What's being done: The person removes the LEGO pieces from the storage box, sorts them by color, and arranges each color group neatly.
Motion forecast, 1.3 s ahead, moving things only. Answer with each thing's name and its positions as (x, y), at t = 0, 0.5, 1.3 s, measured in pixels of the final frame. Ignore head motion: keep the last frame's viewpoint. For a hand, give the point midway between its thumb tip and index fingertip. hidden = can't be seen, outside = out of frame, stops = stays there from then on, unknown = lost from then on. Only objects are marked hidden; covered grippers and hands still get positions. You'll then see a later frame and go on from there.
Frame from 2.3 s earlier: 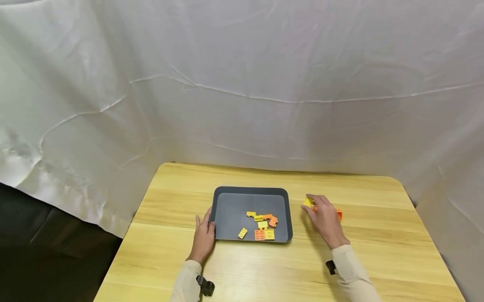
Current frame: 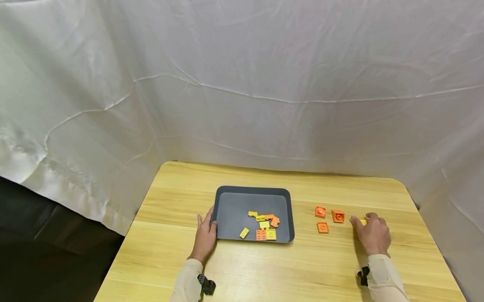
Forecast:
right hand: (362, 218) (355, 209) (302, 201)

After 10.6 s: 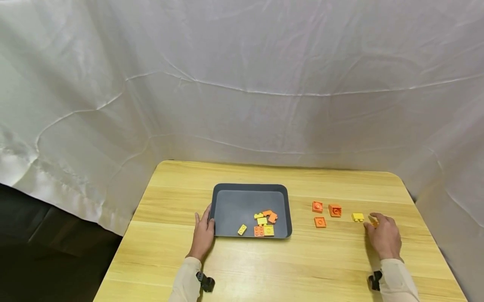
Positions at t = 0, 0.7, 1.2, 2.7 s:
right hand: (370, 219) (355, 212) (343, 211) (295, 206)

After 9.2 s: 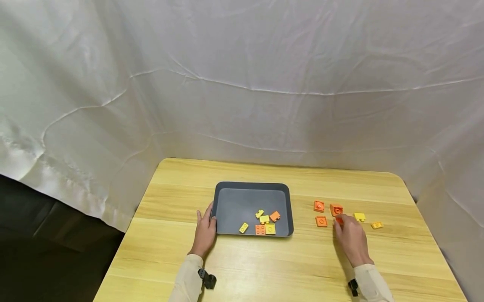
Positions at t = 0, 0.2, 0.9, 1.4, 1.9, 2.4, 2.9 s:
right hand: (337, 220) (336, 221) (336, 223) (336, 222) (329, 218) (316, 215) (296, 208)

